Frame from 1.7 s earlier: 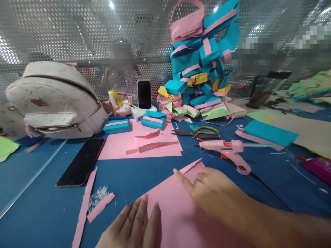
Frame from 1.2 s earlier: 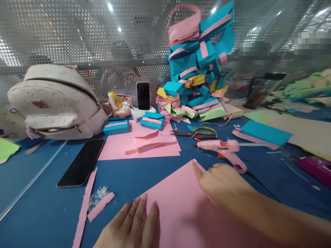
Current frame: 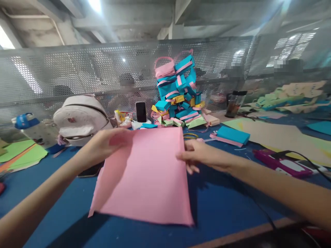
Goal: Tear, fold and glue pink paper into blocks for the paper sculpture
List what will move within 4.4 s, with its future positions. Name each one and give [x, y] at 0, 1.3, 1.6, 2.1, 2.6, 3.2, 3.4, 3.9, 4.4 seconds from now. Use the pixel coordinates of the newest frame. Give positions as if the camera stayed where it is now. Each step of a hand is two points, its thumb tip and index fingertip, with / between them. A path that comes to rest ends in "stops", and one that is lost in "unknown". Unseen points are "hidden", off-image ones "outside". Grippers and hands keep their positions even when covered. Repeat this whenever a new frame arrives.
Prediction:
large pink paper sheet: [145, 176] [150, 161] stops
left hand: [128, 142]/[133, 135] [145, 189]/[146, 190] [143, 185]/[144, 191] [136, 189]/[140, 193] [145, 190]/[157, 183] [119, 204]/[138, 191] [119, 201]/[135, 190] [140, 188]/[140, 194] [140, 187]/[150, 187]
right hand: [173, 155]/[175, 158] [165, 185]/[168, 183] [161, 182]/[166, 185] [163, 182]/[166, 185] [164, 183]/[164, 184] [164, 183]/[166, 185] [161, 184]/[165, 184] [149, 188]/[152, 190] [148, 187]/[151, 186]

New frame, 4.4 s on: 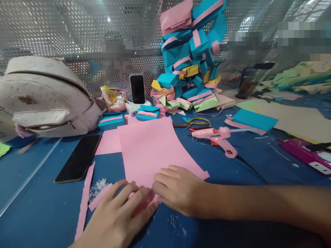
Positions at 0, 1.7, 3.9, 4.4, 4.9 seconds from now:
large pink paper sheet: [153, 157] [158, 161] [156, 159] [165, 161] hidden
left hand: [146, 205]/[160, 201] [126, 229]/[150, 214] unknown
right hand: [156, 197]/[158, 193] [224, 186]/[208, 183] [230, 189]/[210, 181] [251, 199]/[225, 189] unknown

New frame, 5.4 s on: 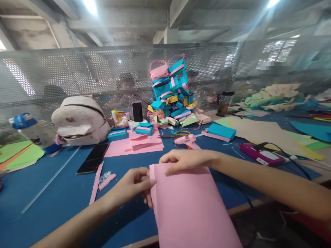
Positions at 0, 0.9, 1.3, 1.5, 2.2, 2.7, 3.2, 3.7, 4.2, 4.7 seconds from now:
large pink paper sheet: [190, 210] [180, 184] stops
left hand: [161, 179]/[157, 185] [152, 174]/[148, 180] [152, 169]/[149, 179] [153, 167]/[153, 176] [154, 168]/[150, 176] [154, 169]/[148, 177] [155, 174]/[146, 178] [154, 179]/[148, 182] [154, 178]/[149, 183] [153, 183]/[149, 187]
right hand: [164, 175]/[167, 175] [154, 172]/[159, 180] [154, 169]/[158, 176] [152, 168]/[157, 176] [153, 171]/[155, 176] [152, 170]/[155, 174] [157, 178]/[160, 175] stops

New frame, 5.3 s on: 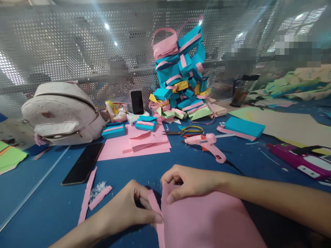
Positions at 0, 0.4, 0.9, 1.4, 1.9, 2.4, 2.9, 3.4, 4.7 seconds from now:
large pink paper sheet: [206, 223] [206, 222] [206, 223] [207, 224] [207, 238] outside outside outside outside
long pink paper strip: [160, 227] [160, 228] [160, 231] [161, 230] [143, 242] outside outside outside [155, 244]
left hand: [164, 221]/[159, 222] [161, 223]/[158, 223] [165, 235]/[162, 228] [168, 242]/[163, 232] [157, 237]/[138, 238] [158, 245]/outside outside outside outside
right hand: [171, 210]/[171, 199] [172, 210]/[171, 200] [172, 211]/[172, 200] [171, 210]/[173, 199] [187, 225]/[176, 206] [201, 236]/[191, 214] [199, 229]/[192, 212] [199, 225]/[194, 207] [198, 211]/[195, 195]

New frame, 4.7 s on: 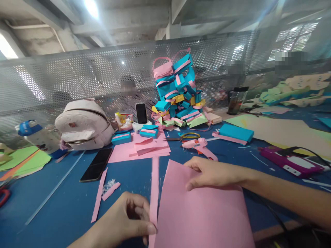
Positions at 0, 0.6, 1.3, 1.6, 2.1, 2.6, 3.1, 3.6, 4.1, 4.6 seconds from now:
long pink paper strip: [154, 210] [152, 211] [153, 218] [150, 216] [150, 219] [151, 220] [145, 216] [148, 214] [148, 214] [149, 211]
left hand: [158, 231]/[151, 228] [160, 233]/[148, 229] [159, 243]/[150, 234] [156, 231]/[142, 231] [155, 234]/[144, 235] [155, 243]/[146, 240] [149, 236]/[141, 238] [147, 238]/[144, 235] [147, 243]/[144, 237] [149, 247]/[142, 241]
right hand: [185, 190]/[186, 184] [185, 188]/[191, 183] [186, 188]/[192, 182] [188, 188]/[194, 181] [187, 187]/[191, 181] [187, 187]/[189, 182] [185, 186]/[188, 182] [186, 185]/[188, 180] [187, 185]/[189, 180] [188, 185]/[192, 180]

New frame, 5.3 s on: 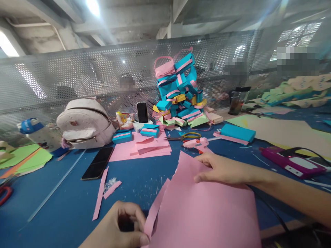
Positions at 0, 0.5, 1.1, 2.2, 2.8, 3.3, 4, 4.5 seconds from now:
large pink paper sheet: [207, 211] [207, 211] [206, 211] [205, 210] [205, 211] [215, 210] [222, 211] [216, 213]
long pink paper strip: [154, 210] [153, 208] [155, 212] [153, 206] [145, 201] [149, 170] [147, 134] [141, 141]
left hand: [150, 243]/[146, 238] [153, 244]/[146, 238] [153, 247]/[147, 240] outside/[145, 242] [145, 236]/[143, 235] [139, 172]/[135, 182] [145, 130]/[145, 129] [133, 148]/[133, 143]
right hand: [193, 182]/[194, 176] [194, 181]/[195, 177] [194, 180]/[197, 176] [196, 175]/[198, 173] [198, 174]/[201, 173] [209, 179]/[208, 176] [211, 183]/[205, 178] [202, 185]/[197, 180]

